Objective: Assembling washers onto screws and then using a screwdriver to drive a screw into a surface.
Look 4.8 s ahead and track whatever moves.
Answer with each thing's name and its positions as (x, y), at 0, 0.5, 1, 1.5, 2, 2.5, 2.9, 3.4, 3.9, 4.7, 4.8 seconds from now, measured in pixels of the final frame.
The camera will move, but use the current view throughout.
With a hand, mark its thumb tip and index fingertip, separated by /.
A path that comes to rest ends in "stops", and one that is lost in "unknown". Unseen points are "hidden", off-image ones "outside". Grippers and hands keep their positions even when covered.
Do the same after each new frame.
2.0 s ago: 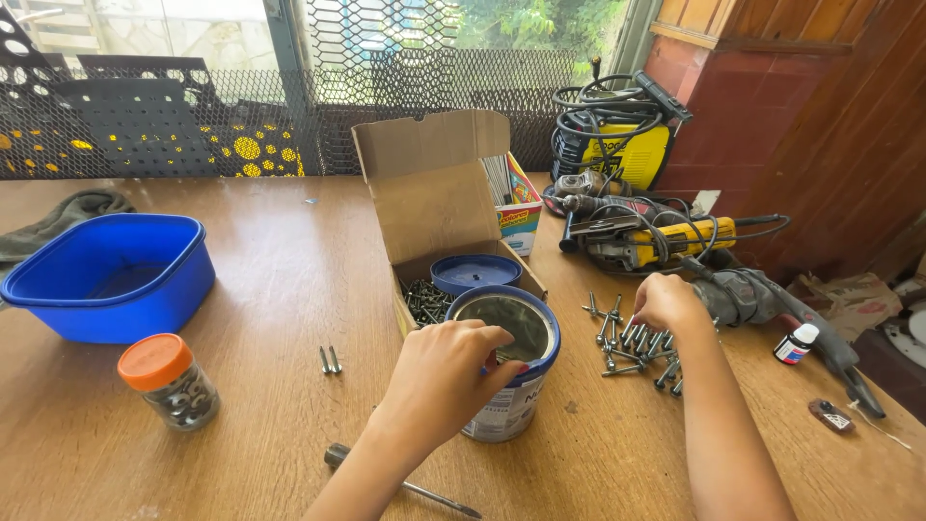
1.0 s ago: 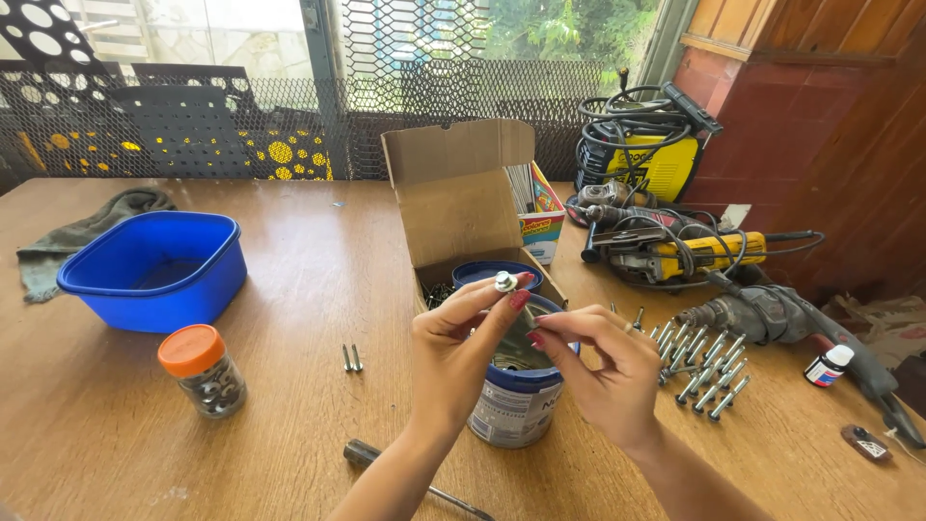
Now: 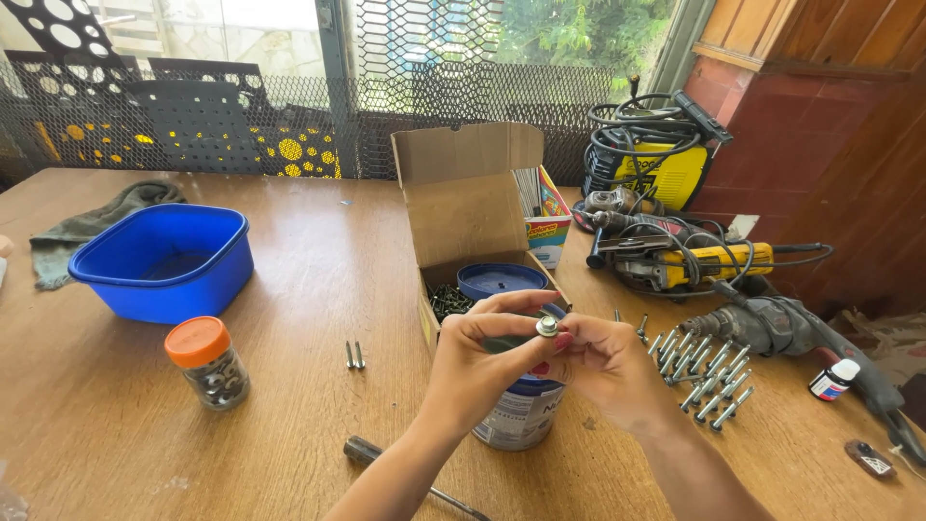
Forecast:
long silver hex-head screw: (548, 329) (550, 332) (563, 370) (561, 367) (529, 350) (521, 349) hidden hidden hidden hidden hidden
long silver hex-head screw: hidden hidden hidden hidden hidden (653, 345) (613, 263) (538, 316) (550, 317) (545, 330) (548, 333)
left hand: (563, 338)/(561, 332) (565, 339)/(562, 337) (564, 367)/(581, 353) (572, 367)/(578, 359) (518, 355)/(519, 353) (509, 358)/(514, 343) (539, 352)/(537, 343) (550, 320)/(556, 312) (561, 331)/(565, 317) (557, 338)/(569, 329) (560, 341)/(570, 328)
right hand: (537, 366)/(535, 349) (537, 351)/(538, 344) (561, 336)/(556, 339) (592, 333)/(584, 326) (655, 329)/(653, 321) (655, 333)/(648, 328) (640, 263)/(643, 255) (560, 328)/(551, 325) (544, 359)/(534, 338) (541, 358)/(548, 350) (541, 354)/(545, 350)

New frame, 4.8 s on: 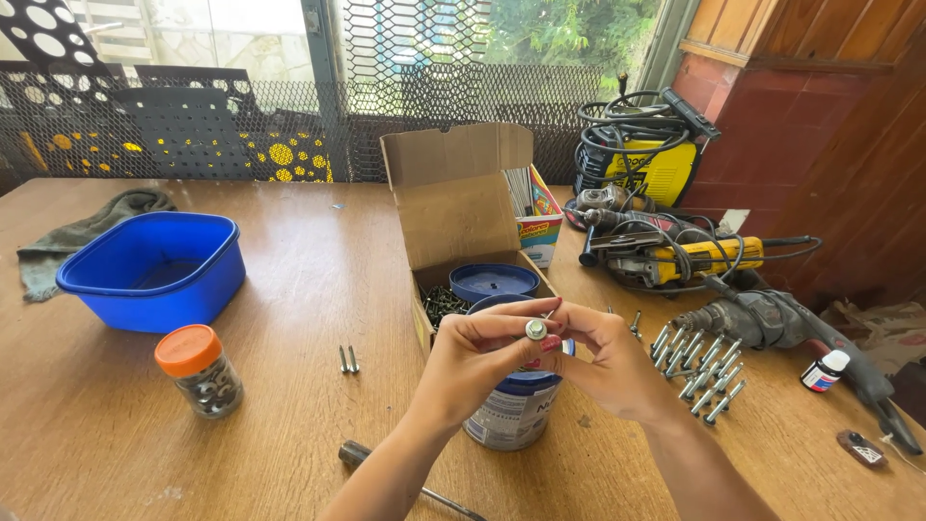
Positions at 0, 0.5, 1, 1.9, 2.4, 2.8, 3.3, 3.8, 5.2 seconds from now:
long silver hex-head screw: (537, 331) (564, 374) (536, 325) (535, 335) (525, 336) (521, 352) (514, 342) hidden hidden
long silver hex-head screw: hidden hidden hidden hidden hidden hidden (659, 339) (661, 306) (535, 312)
left hand: (548, 339)/(558, 326) (563, 367)/(584, 365) (544, 332)/(552, 329) (534, 325)/(544, 313) (521, 346)/(522, 338) (520, 358)/(516, 353) (515, 351)/(511, 346) (528, 347)/(522, 341) (542, 317)/(546, 303)
right hand: (531, 353)/(535, 348) (559, 351)/(561, 350) (533, 363)/(524, 346) (548, 354)/(533, 334) (675, 326)/(675, 318) (663, 315)/(663, 306) (665, 321)/(655, 324) (673, 295)/(661, 298) (539, 350)/(532, 321)

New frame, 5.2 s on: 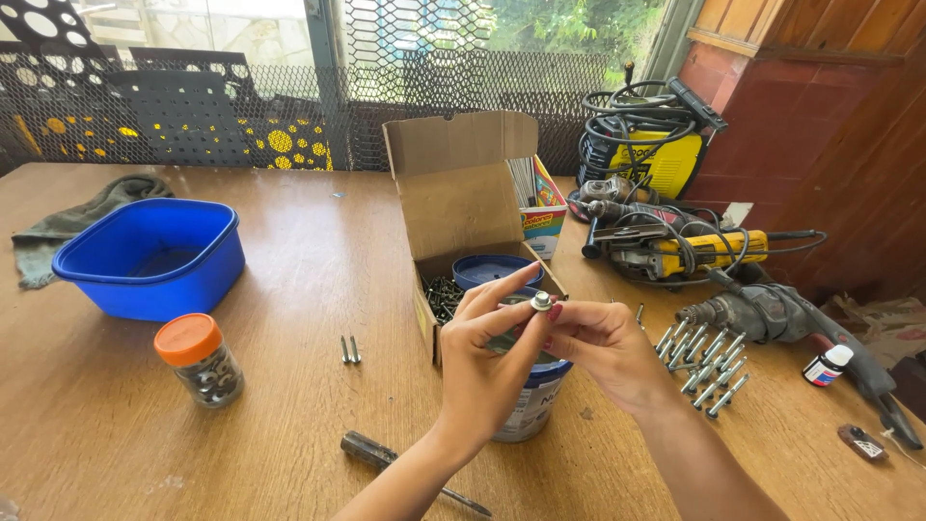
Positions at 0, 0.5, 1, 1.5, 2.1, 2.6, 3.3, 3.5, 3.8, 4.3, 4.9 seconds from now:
long silver hex-head screw: (543, 305) (540, 309) (563, 333) (573, 343) (564, 327) (512, 345) hidden hidden hidden hidden hidden
long silver hex-head screw with washer: hidden hidden hidden hidden hidden hidden hidden hidden hidden (604, 308) (585, 317)
left hand: (551, 310)/(555, 297) (555, 319)/(554, 301) (556, 332)/(584, 305) (564, 336)/(587, 316) (559, 328)/(575, 310) (511, 354)/(510, 347) stops
right hand: (545, 344)/(538, 314) (525, 344)/(530, 333) (566, 311)/(562, 311) (565, 323)/(565, 321) (553, 317)/(558, 319) (681, 293)/(686, 281) (631, 310)/(631, 306) (612, 328)/(613, 317) (617, 331)/(618, 326) (618, 323)/(618, 326) (617, 309)/(615, 306)

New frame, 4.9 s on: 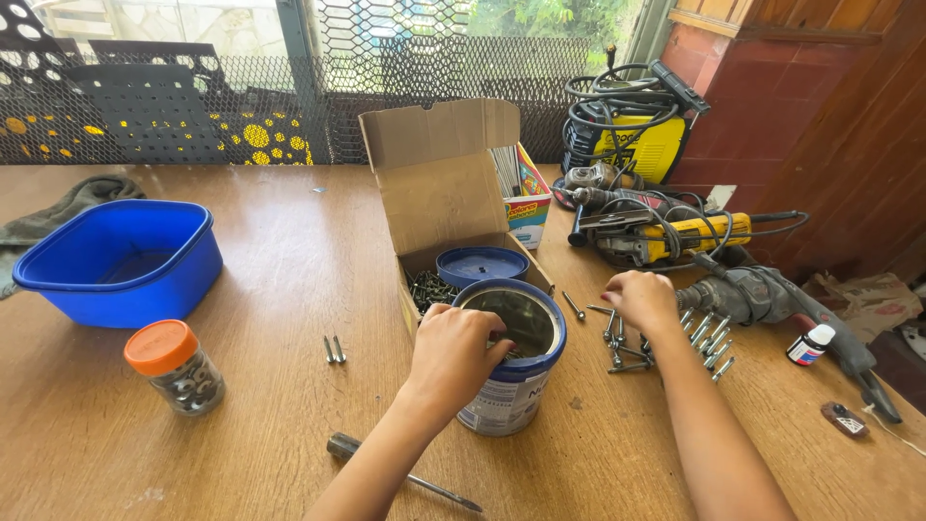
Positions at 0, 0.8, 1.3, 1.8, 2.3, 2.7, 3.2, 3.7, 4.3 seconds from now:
long silver hex-head screw with washer: (573, 305) (578, 279) (540, 313) (540, 341) (526, 327) (522, 339) (527, 333) (536, 349) (567, 362)
left hand: (502, 344)/(498, 334) (503, 338)/(502, 326) (546, 335)/(542, 313) (548, 334)/(546, 319) (539, 318)/(537, 303) (545, 329)/(541, 312) (555, 340)/(550, 321) (533, 327)/(546, 313) (545, 346)/(557, 280)
right hand: (605, 295)/(603, 292) (577, 281)/(581, 273) (535, 297)/(540, 287) (564, 289)/(542, 295) (524, 338)/(508, 327) (511, 356)/(505, 343) (503, 369)/(505, 347) (538, 363)/(530, 355) (575, 371)/(559, 362)

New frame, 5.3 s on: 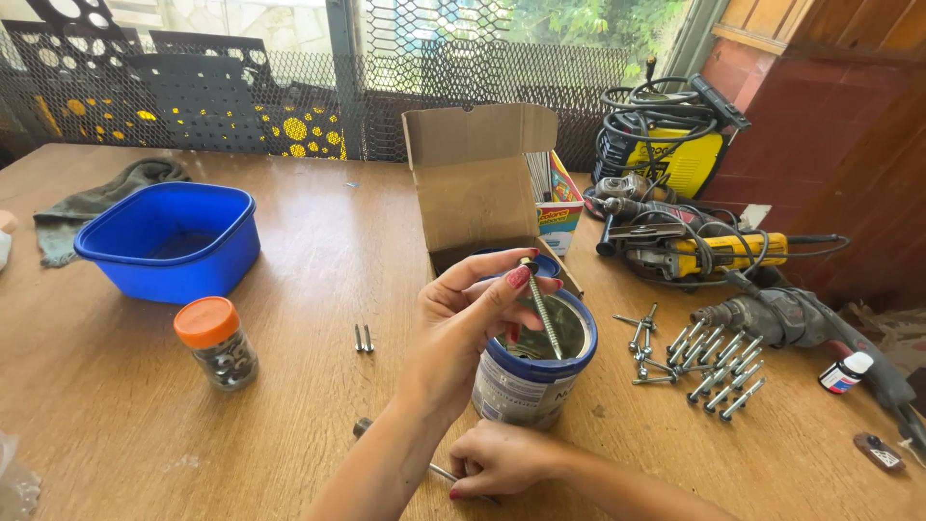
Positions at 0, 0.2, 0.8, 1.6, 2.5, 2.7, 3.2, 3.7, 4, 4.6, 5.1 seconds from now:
flathead screwdriver with worn handle: (424, 462) (449, 391) (836, 374) (821, 386) (841, 395) (846, 405) (862, 409) (866, 404) (861, 401) (873, 387) (861, 341)
long silver hex-head screw with washer: (544, 308) (539, 314) (611, 380) (636, 401) (644, 414) (652, 421) (651, 427) (651, 426) (651, 426) (657, 433) (656, 410)
left hand: (522, 276)/(535, 261) (515, 279)/(526, 262) (584, 338)/(597, 320) (605, 361)/(614, 339) (615, 373)/(625, 351) (618, 377)/(628, 358) (619, 381)/(628, 360) (624, 382)/(629, 358) (622, 381)/(629, 358) (630, 393)/(638, 364) (640, 408)/(633, 377)
right hand: (450, 496)/(468, 484) (454, 430)/(477, 434) (729, 344)/(706, 347) (718, 351)/(696, 361) (730, 360)/(715, 372) (737, 366)/(718, 377) (751, 365)/(733, 383) (749, 362)/(740, 384) (743, 358)/(728, 383) (763, 349)/(743, 373) (782, 355)/(726, 361)

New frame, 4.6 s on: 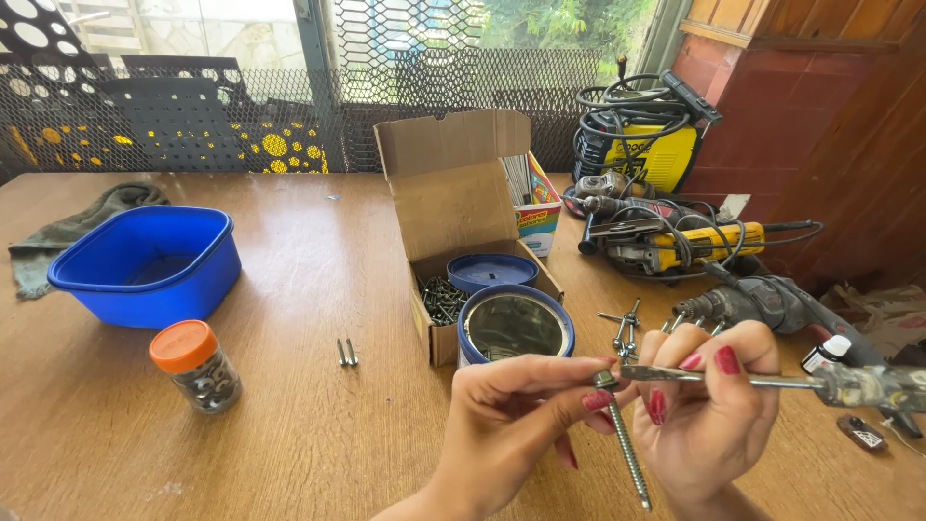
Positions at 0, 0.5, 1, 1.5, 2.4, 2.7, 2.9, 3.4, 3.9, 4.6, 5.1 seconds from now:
flathead screwdriver with worn handle: (819, 384) (800, 341) (797, 372) (801, 401) (808, 405) (801, 403) (796, 405) (799, 396) (787, 381) (746, 342) (733, 322)
long silver hex-head screw with washer: (624, 439) (613, 418) (607, 410) (617, 414) (617, 412) (616, 410) (612, 408) (613, 407) (610, 401) (590, 372) (590, 371)
left hand: (596, 400)/(603, 370) (599, 416)/(589, 386) (594, 398)/(587, 376) (592, 394)/(581, 375) (595, 393)/(586, 373) (596, 391)/(589, 374) (594, 391)/(586, 375) (595, 389)/(585, 370) (593, 388)/(585, 367) (570, 361)/(568, 338) (564, 356)/(563, 331)
right hand: (720, 349)/(703, 373) (733, 356)/(683, 364) (681, 383)/(658, 382) (675, 377)/(656, 388) (678, 378)/(661, 391) (674, 373)/(657, 386) (673, 372)/(656, 390) (672, 370)/(656, 382) (666, 361)/(654, 377) (636, 322)/(625, 334) (632, 309)/(614, 318)

